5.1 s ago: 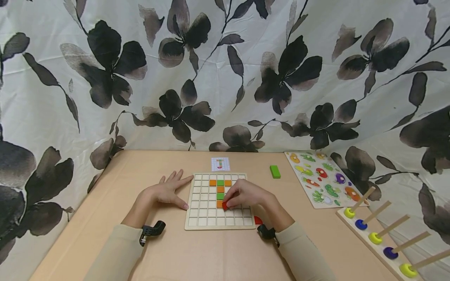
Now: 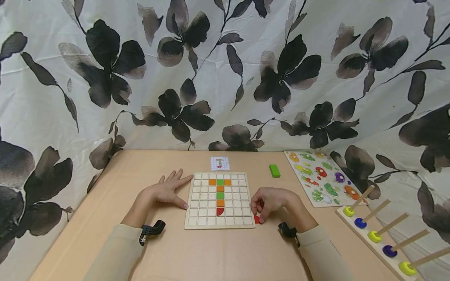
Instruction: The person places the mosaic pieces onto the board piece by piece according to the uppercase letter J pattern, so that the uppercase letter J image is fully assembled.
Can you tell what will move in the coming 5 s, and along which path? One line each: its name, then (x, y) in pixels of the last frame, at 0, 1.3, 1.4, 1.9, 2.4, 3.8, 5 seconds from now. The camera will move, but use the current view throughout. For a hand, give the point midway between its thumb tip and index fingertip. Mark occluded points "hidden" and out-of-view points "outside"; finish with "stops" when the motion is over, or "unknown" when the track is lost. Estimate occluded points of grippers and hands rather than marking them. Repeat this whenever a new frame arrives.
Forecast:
red quarter-circle mosaic piece: (257, 219) (259, 211) (259, 211) (257, 207) (255, 200) (238, 196) (220, 197)
right hand: (256, 220) (258, 214) (258, 214) (257, 211) (253, 206) (235, 198) (217, 198)

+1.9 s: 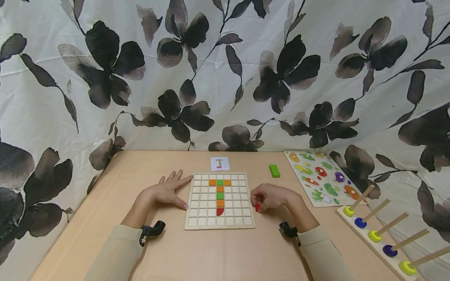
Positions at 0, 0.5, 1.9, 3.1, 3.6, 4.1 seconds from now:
red quarter-circle mosaic piece: (257, 207) (254, 200) (238, 196) (220, 198) (216, 203) (213, 210)
right hand: (257, 211) (253, 206) (235, 198) (217, 198) (212, 203) (208, 210)

